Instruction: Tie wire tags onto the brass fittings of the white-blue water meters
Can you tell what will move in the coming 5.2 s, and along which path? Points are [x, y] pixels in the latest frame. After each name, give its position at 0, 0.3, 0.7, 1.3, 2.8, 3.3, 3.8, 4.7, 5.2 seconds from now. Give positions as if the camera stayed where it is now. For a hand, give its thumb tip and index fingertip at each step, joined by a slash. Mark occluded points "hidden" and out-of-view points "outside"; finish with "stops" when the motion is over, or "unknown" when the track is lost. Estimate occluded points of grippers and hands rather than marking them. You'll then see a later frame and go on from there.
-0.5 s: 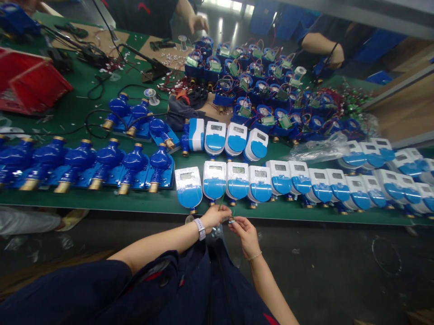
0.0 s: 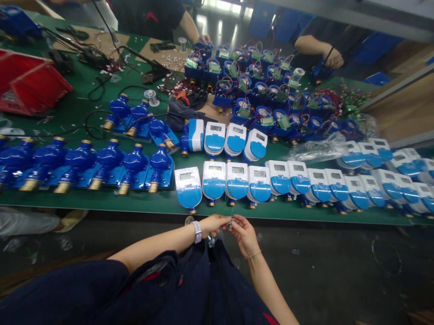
bundle of green wire seal tags: [212, 240] [213, 241] [214, 238] [217, 234] hidden [223, 226] [218, 222] [215, 236] [191, 244]
green wire seal tag: [230, 224] [232, 220] [232, 215] [233, 214] [235, 204] [234, 205] [233, 202] [229, 213] [226, 209]
left hand: [234, 217]/[227, 224] [231, 220]/[226, 223] [234, 217]/[228, 221] [235, 215]/[231, 220] [237, 206]/[233, 211] [237, 203]/[232, 209] [234, 201]/[231, 206] [228, 211]/[225, 216] [194, 203]/[195, 211]
right hand: [233, 223]/[235, 216] [233, 223]/[234, 215] [234, 212]/[234, 223] [235, 212]/[235, 221] [238, 200]/[238, 211] [236, 205]/[236, 212] [236, 202]/[235, 210] [230, 210]/[228, 210] [199, 248]/[200, 238]

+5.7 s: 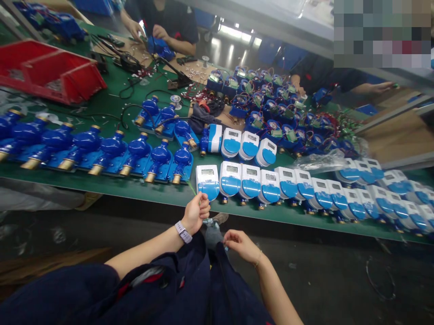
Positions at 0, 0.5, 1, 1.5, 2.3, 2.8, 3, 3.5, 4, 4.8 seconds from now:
bundle of green wire seal tags: [207, 222] [206, 217] [207, 229] [214, 226] [221, 225] [222, 222] [222, 221] [226, 225] [223, 223] [218, 225]
green wire seal tag: [226, 246] [253, 229] [249, 205] [243, 202] [235, 198] [228, 198] [232, 200] [235, 212] [235, 206] [233, 199]
left hand: [205, 192]/[207, 199] [197, 190]/[201, 198] [211, 203]/[213, 213] [219, 200]/[222, 204] [224, 200]/[222, 196] unknown
right hand: [222, 243]/[223, 241] [249, 211]/[249, 214] [252, 204]/[253, 210] [249, 201]/[251, 206] [244, 198]/[244, 201] [233, 198]/[232, 201] [238, 199]/[239, 203] [241, 209]/[244, 212] [238, 206]/[238, 207] [242, 196]/[242, 201]

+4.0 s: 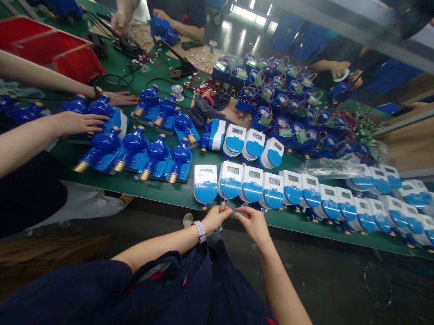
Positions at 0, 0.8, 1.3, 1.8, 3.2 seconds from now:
green wire seal tag: [233, 212] [232, 203] [229, 201] [226, 216] [224, 224]
left hand: [234, 209]/[230, 214] [222, 202]/[221, 203] [223, 202]/[222, 199] unknown
right hand: [236, 213]/[236, 212] [241, 202]/[241, 207] [235, 200]/[234, 204] [229, 214]/[228, 218] [224, 226]/[222, 221]

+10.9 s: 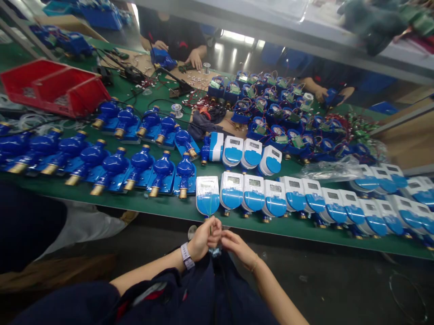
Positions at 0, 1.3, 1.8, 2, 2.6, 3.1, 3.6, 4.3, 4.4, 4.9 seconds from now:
bundle of green wire seal tags: [215, 251] [185, 233] [182, 243] [186, 244] [190, 242] [193, 241] [183, 242] [188, 247] [188, 247] hidden
green wire seal tag: hidden [206, 239] [218, 227] [217, 226] [216, 223] [208, 218] [205, 228] [206, 237] stops
left hand: [216, 216]/[218, 226] [171, 202]/[177, 212] [191, 216]/[189, 217] [196, 218]/[196, 218] [199, 218]/[199, 218] [202, 217]/[201, 215] [201, 225]/[199, 227] [207, 230]/[207, 230] [207, 229]/[206, 229] [204, 226]/[203, 226]
right hand: [221, 239]/[217, 237] [205, 232]/[207, 236] [222, 223]/[227, 231] [221, 221]/[226, 229] [221, 219]/[224, 226] [213, 216]/[215, 222] [210, 230]/[211, 236] [206, 242]/[207, 233] [205, 243]/[208, 235] [203, 242]/[210, 238]

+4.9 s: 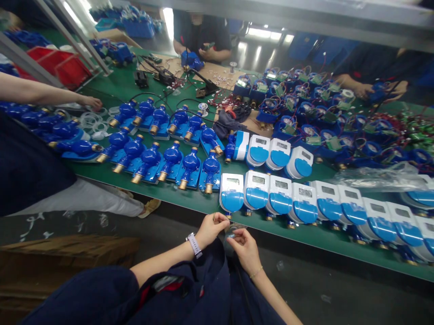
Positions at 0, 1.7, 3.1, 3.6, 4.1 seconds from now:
bundle of green wire seal tags: hidden [217, 244] hidden hidden [199, 219]
green wire seal tag: [231, 231] [230, 232] [230, 224] [229, 221] [229, 219]
left hand: [229, 222]/[227, 222] [232, 227]/[227, 228] [232, 224]/[227, 232] [231, 224]/[225, 229] [230, 224]/[223, 230]
right hand: [228, 238]/[234, 235] [231, 237]/[230, 231] [233, 220]/[233, 232] unknown

